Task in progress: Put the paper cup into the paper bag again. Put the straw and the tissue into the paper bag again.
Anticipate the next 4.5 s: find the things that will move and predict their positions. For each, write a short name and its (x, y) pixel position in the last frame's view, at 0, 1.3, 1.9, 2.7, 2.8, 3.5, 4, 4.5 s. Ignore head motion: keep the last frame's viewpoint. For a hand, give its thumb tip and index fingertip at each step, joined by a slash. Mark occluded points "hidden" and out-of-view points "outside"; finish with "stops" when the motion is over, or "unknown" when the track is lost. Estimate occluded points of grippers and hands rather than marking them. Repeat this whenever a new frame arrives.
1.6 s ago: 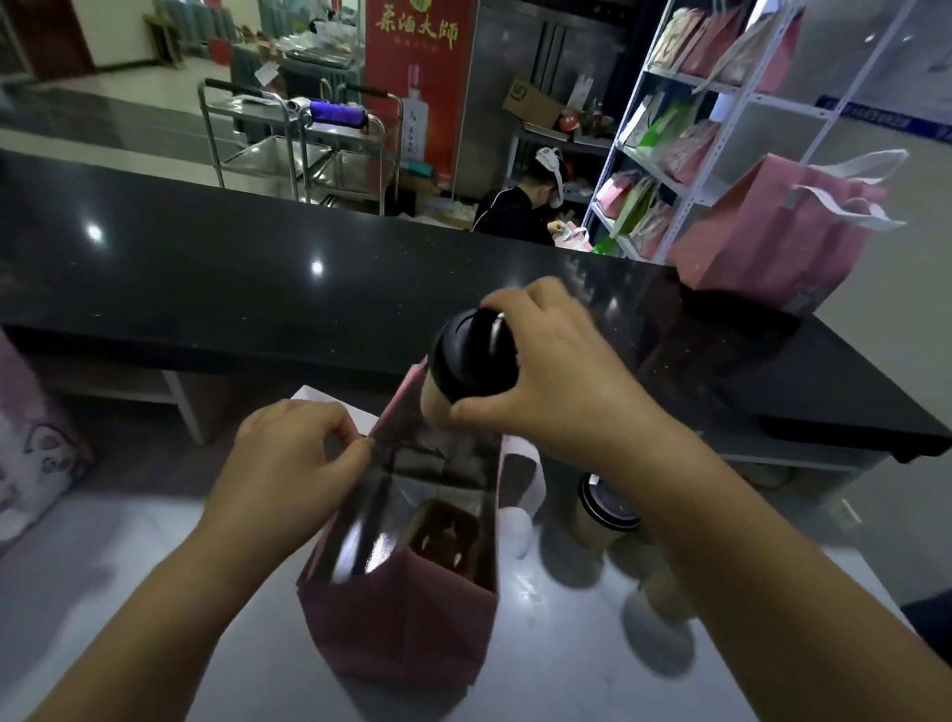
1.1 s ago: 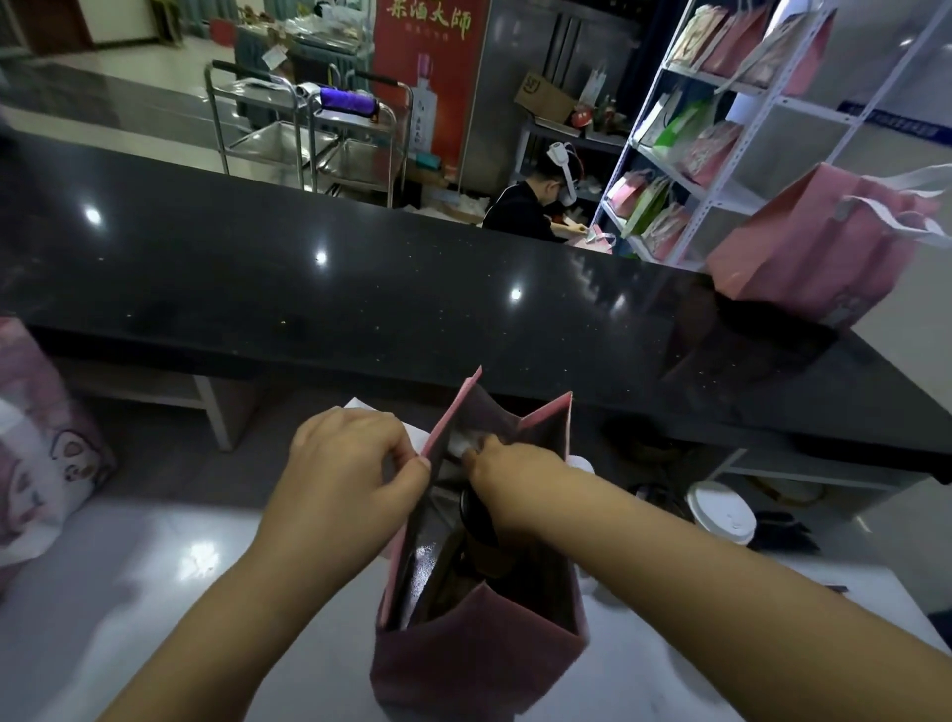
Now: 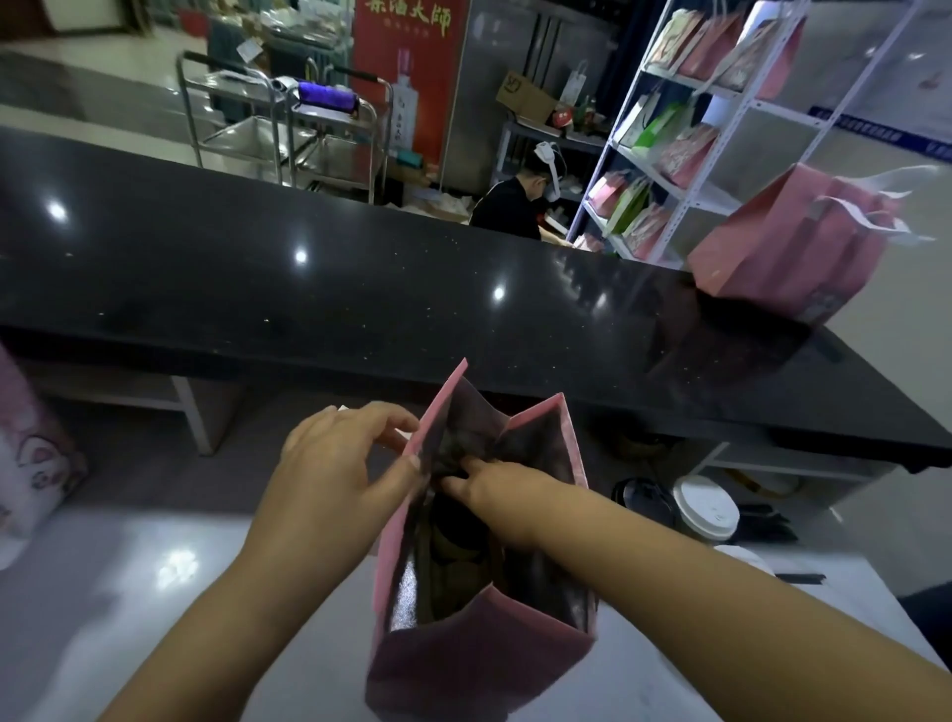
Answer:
pink bag with white handles: (479, 573) (450, 553) (480, 552) (490, 560) (489, 558) (495, 569) (382, 535) (382, 535)
paper cup with black lid: (458, 529) (524, 522) (524, 522) (524, 522) (524, 522) (524, 522) hidden hidden
paper cup with black lid: (643, 503) (636, 532) (702, 407) (470, 598) (470, 595) (483, 577) hidden hidden
wrapped black straw: (799, 578) (799, 578) (799, 578) (799, 578) (799, 578) (799, 578) (799, 578) (766, 575)
left hand: (426, 453)/(429, 432) (551, 657)/(502, 448) (566, 667)/(544, 438) (495, 707)/(498, 460) (489, 706)/(494, 458) (513, 653)/(507, 443) (783, 594)/(761, 491) (801, 558)/(778, 522)
right hand: (481, 517)/(431, 476) (627, 543)/(621, 487) (691, 427)/(683, 310) (471, 638)/(435, 524) (473, 637)/(441, 526) (478, 590)/(457, 544) (743, 486)/(731, 465) (788, 578)/(763, 558)

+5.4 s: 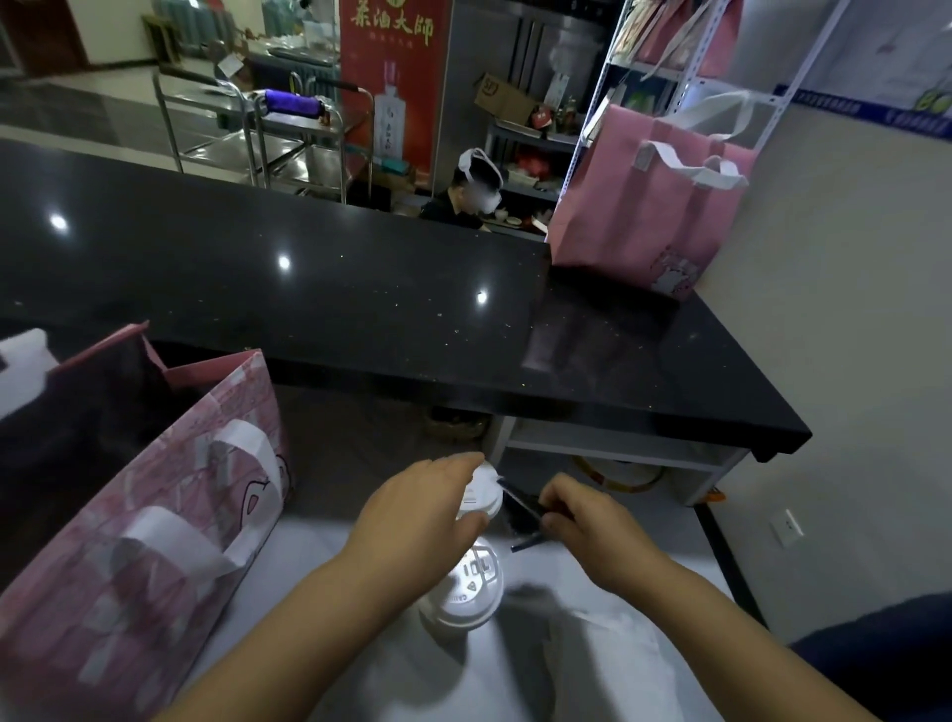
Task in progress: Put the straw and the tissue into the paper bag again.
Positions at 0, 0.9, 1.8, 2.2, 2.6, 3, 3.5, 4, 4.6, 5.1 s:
pink bag with white handles: (134, 521) (201, 551) (224, 558) (197, 550) (194, 491) stops
wrapped black straw: (533, 521) outside (68, 501) (93, 519) stops
white tissue: (613, 667) (613, 667) (613, 667) (613, 667) (613, 667) (613, 667) (598, 696) (610, 703) (620, 708) (631, 702)
left hand: (487, 504)/(492, 452) outside outside outside (301, 479)/(323, 398) (517, 624)/(531, 583) outside/(569, 653) (586, 653)/(588, 614) (583, 633)/(595, 639) (612, 682)/(615, 629)
right hand: (543, 517)/(550, 522) (0, 325)/outside (68, 452)/(52, 456) (165, 408)/(125, 386) (393, 510)/(366, 491) (621, 688)/(595, 666) outside/(582, 684) (616, 721)/(611, 690) (668, 711)/(689, 660) (663, 712)/(676, 717)

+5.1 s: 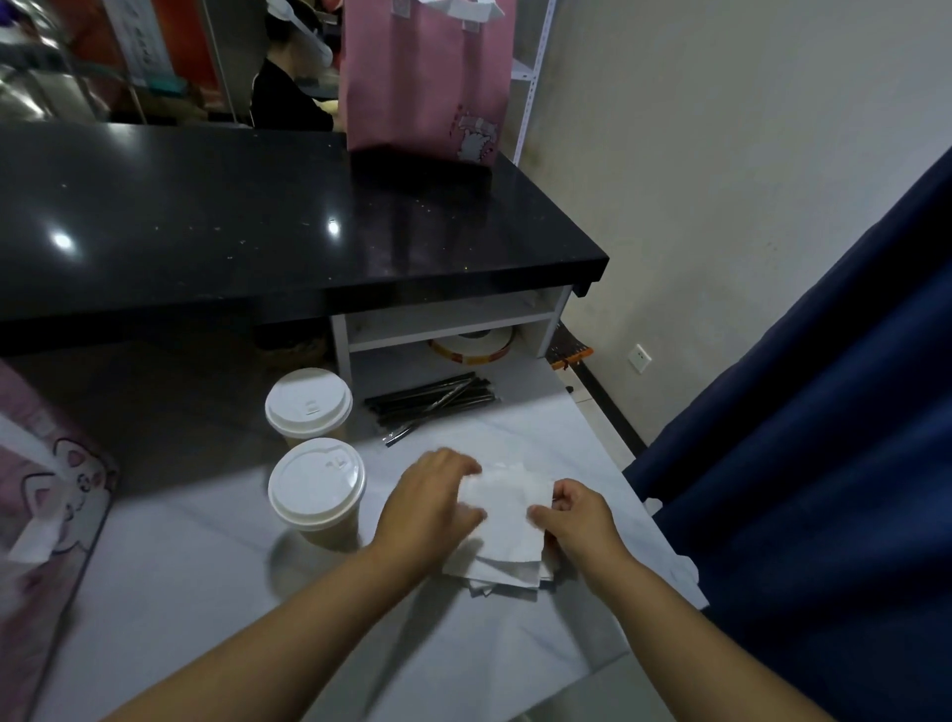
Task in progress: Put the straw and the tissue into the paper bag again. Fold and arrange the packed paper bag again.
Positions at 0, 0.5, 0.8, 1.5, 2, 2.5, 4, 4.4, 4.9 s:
pink bag with white handles: (42, 529) (42, 529) (42, 529) (42, 529) (42, 529) outside outside outside outside
white tissue: (503, 517) (498, 534) (485, 548) (497, 558) outside outside outside hidden hidden
left hand: (483, 508)/(479, 468) (463, 605)/(474, 560) (453, 568)/(460, 553) (489, 502)/(491, 499) outside outside unknown
right hand: (531, 514)/(540, 513) (510, 525)/(513, 503) (475, 596)/(490, 548) (498, 524)/(502, 518) (31, 404)/outside outside outside outside outside

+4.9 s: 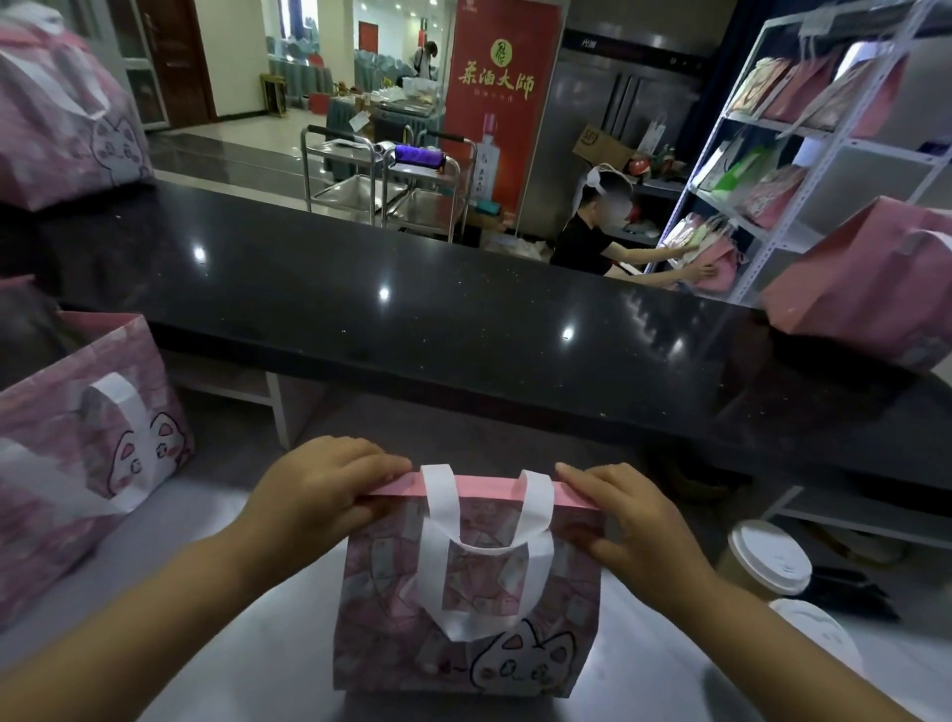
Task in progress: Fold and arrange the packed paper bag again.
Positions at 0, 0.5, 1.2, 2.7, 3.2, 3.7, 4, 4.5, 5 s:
pink bag with white handles: (469, 581) (468, 586) (467, 609) (470, 616) (431, 597) (426, 571) (426, 571) (349, 530) (121, 315)
left hand: (403, 499)/(401, 477) (402, 512)/(392, 504) (409, 503)/(419, 500) (485, 519)/(461, 512) (443, 538)/(427, 586) outside/(374, 691) outside outside outside
right hand: (560, 535)/(555, 471) (567, 534)/(567, 524) (564, 532)/(600, 531) (563, 451)/(557, 475) (546, 532)/(544, 521) outside/(519, 695) outside/(518, 650) outside/(333, 633) outside

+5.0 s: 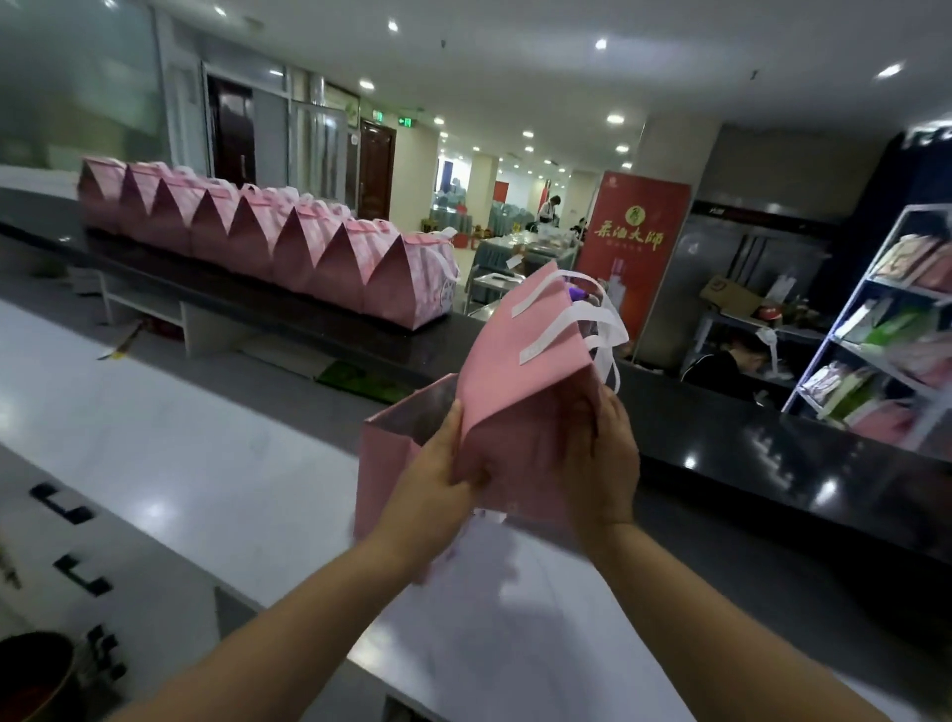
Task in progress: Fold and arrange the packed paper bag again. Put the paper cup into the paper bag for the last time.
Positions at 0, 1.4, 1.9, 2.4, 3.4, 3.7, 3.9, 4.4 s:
pink bag with white handles: (533, 402) (482, 323) (487, 319) (483, 306) stops
pink bag with white handles: (402, 462) (402, 462) (402, 462) (402, 462) (482, 525) (582, 610) (674, 675) outside
left hand: (494, 457)/(466, 388) (407, 320)/(414, 286) (406, 314)/(414, 281) (412, 317)/(426, 294) (469, 401)/(453, 407) (584, 464)/(564, 474) (671, 516)/(647, 528) (848, 585)/(821, 597)
right hand: (581, 398)/(580, 368) (468, 309)/(478, 323) (463, 307)/(474, 318) (471, 337)/(497, 326) (533, 464)/(523, 472) (661, 561)/(654, 579) (778, 657)/(777, 683) outside

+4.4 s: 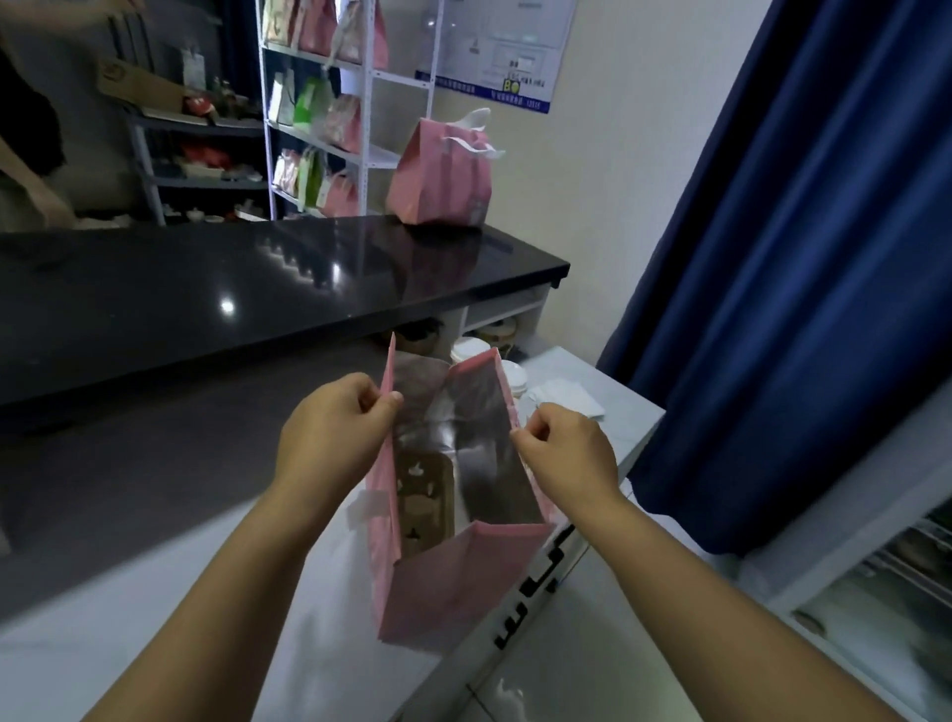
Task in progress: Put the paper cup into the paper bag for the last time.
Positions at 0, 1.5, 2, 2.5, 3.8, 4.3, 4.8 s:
pink bag with white handles: (451, 499) (443, 384) (441, 374) (442, 369) (449, 370) (459, 375) (465, 367)
paper cup with white lid: (513, 378) (512, 353) (456, 262) (388, 377) (404, 373) stops
paper cup with white lid: (470, 351) (470, 351) (470, 351) (470, 351) (470, 351) (469, 368) (447, 266)
left hand: (395, 389)/(384, 417) (398, 319)/(390, 307) (395, 320)/(388, 292) (368, 318)/(389, 304) (415, 327)/(419, 327) (463, 366)/(427, 326) (480, 371)/(411, 301)
right hand: (518, 427)/(531, 447) (502, 343)/(506, 322) (460, 266)/(440, 227) (399, 382)/(360, 354) (458, 299)/(451, 303) (472, 362)/(473, 334) (468, 267)/(472, 214)

